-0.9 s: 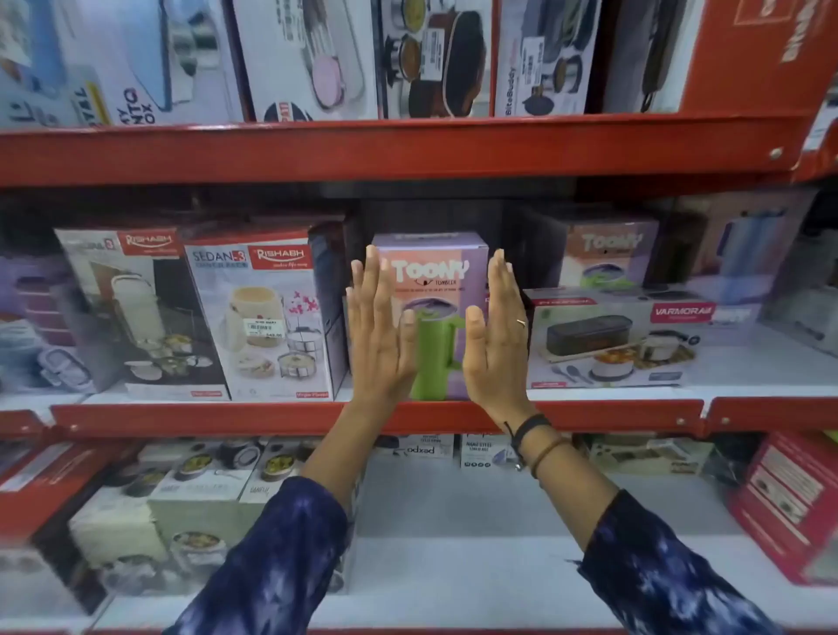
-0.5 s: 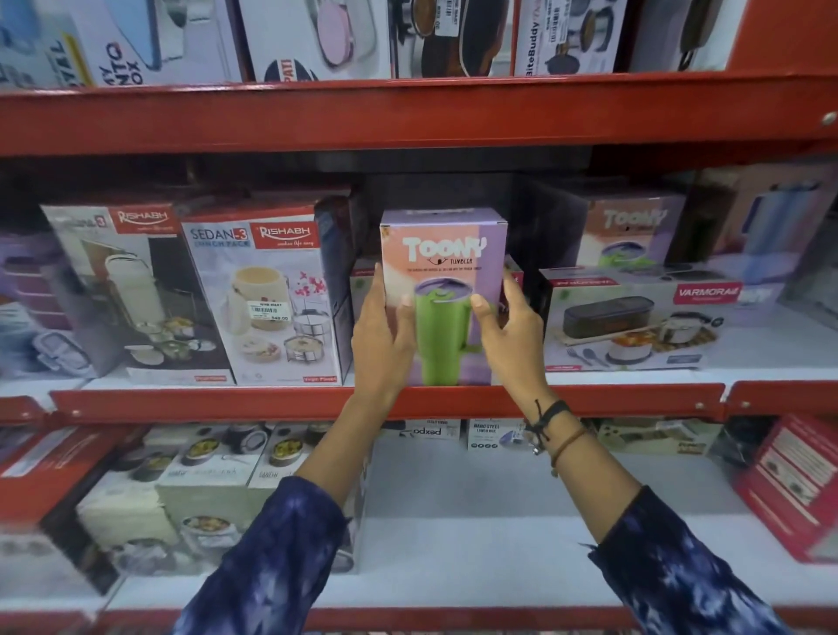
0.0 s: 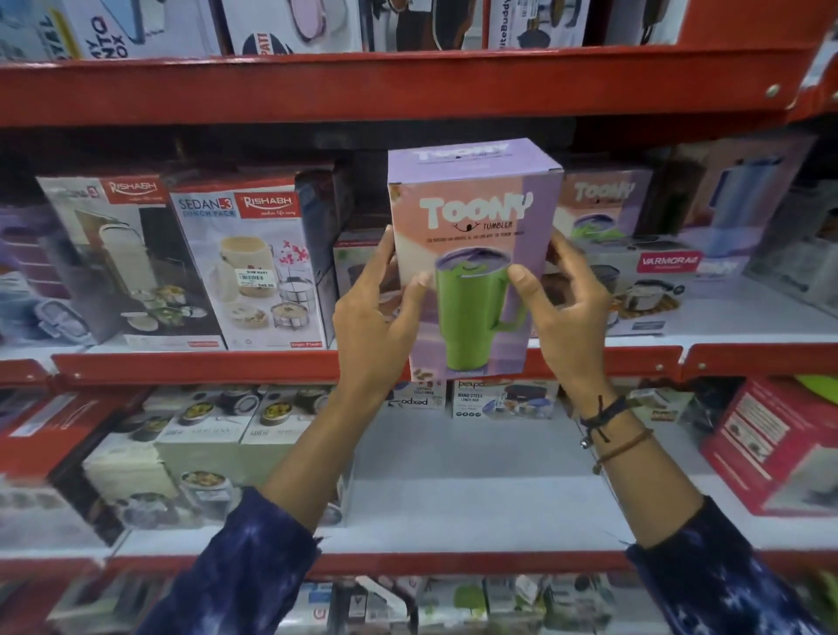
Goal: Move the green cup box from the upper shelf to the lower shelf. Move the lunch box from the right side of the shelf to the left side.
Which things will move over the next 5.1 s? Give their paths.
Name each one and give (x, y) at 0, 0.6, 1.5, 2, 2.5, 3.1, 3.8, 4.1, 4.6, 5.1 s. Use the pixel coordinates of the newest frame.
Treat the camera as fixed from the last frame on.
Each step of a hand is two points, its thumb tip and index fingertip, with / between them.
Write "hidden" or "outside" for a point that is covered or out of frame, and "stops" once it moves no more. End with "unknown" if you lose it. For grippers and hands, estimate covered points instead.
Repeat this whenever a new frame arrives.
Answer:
purple Toony green tumbler box: (471, 266) (527, 442) (507, 467) stops
white Varmora lunch box carton: (628, 288) (628, 288) (628, 288) (628, 288) (609, 280) (535, 362) (446, 283) (421, 294) (416, 302) (412, 300)
left hand: (421, 271)/(386, 225) (489, 468)/(464, 416) (484, 460)/(472, 431) (534, 293)/(510, 271) (516, 289)/(508, 266) (431, 363)/(421, 339) (381, 314)/(340, 270) (374, 318)/(348, 277) (382, 330)/(362, 297) (469, 442)/(454, 409)
right hand: (513, 266)/(543, 226) (560, 468)/(583, 428) (557, 460)/(567, 431) (667, 287)/(703, 268) (702, 285)/(719, 258) (641, 356)/(648, 326) (530, 289)/(552, 258) (495, 305)/(512, 277) (488, 315)/(508, 284) (573, 417)/(572, 398)

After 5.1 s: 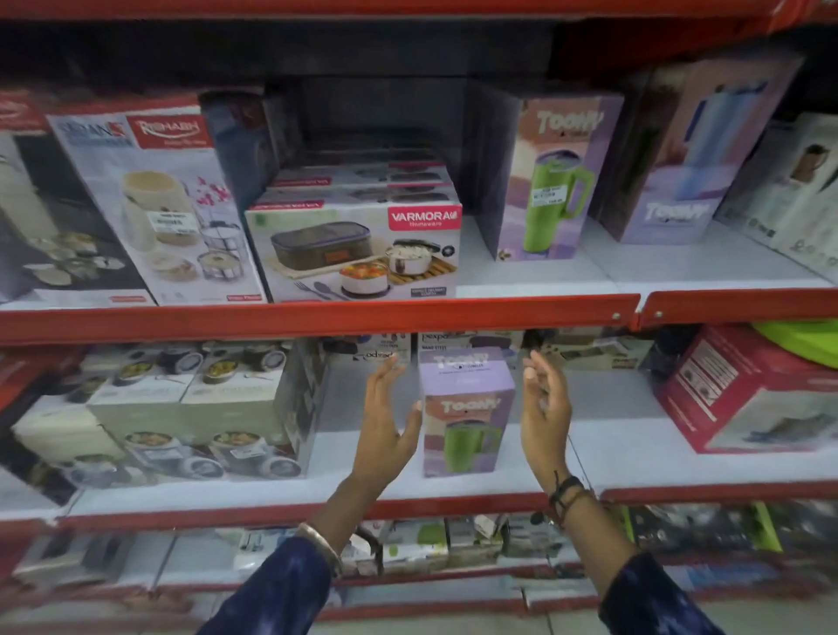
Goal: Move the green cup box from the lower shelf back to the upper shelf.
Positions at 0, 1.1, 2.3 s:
purple Toony green tumbler box: (465, 416) (487, 407) (589, 204)
left hand: (419, 398)/(405, 365) (432, 391)/(427, 375) (542, 219)/(526, 181)
right hand: (527, 371)/(527, 351) (543, 400)/(557, 365) (628, 224)/(658, 186)

